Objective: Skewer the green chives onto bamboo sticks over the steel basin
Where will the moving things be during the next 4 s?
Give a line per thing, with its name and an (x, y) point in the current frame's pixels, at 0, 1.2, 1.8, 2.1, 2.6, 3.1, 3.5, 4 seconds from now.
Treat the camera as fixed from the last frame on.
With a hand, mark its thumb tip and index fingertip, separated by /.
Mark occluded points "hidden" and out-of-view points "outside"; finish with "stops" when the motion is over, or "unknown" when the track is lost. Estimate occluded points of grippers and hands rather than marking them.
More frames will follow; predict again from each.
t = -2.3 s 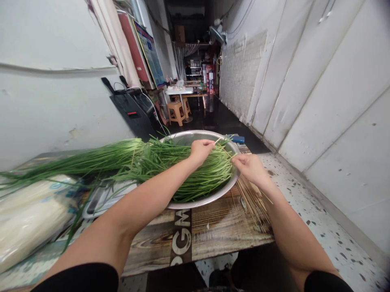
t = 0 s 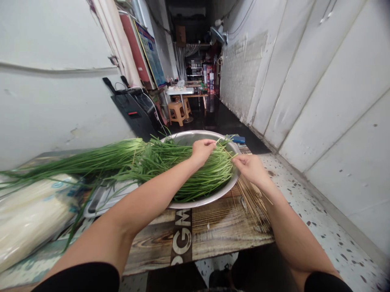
left hand: (216, 145)/(217, 142) (221, 156)/(224, 152) (220, 146)/(220, 147) (219, 144)/(221, 142) stops

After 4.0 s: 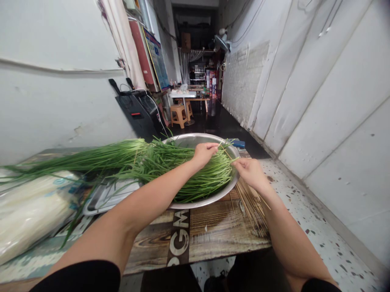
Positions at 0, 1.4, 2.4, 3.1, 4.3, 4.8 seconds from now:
left hand: (218, 148)/(219, 144) (217, 151)/(220, 147) (217, 147)/(217, 143) (224, 156)/(227, 152) (221, 148)/(223, 149) (215, 143)/(216, 143)

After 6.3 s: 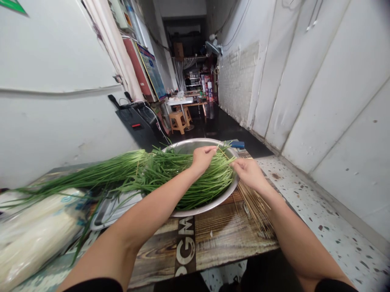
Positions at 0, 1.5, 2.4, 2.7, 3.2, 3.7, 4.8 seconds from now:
left hand: (216, 150)/(217, 148) (215, 152)/(215, 151) (216, 151)/(217, 148) (217, 152)/(217, 148) (216, 151)/(217, 148) (216, 151)/(217, 149) (226, 156)/(226, 153)

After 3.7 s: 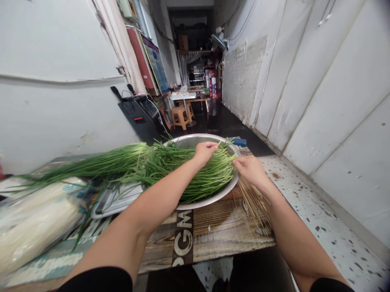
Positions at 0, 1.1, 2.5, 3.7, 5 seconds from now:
left hand: (218, 147)/(218, 145) (227, 152)/(227, 150) (217, 150)/(219, 150) (216, 148)/(219, 145) (223, 150)/(225, 148)

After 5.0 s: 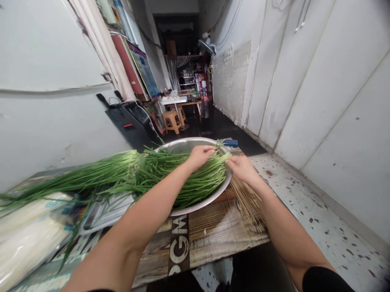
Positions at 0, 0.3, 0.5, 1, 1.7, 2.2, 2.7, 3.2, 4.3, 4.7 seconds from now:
left hand: (214, 152)/(217, 150) (210, 161)/(211, 159) (210, 159)/(210, 160) (209, 155)/(211, 156) (211, 151)/(211, 150) (211, 150)/(211, 149) (210, 150)/(211, 150) (210, 151)/(212, 149) (212, 160)/(212, 160) (210, 151)/(211, 152)

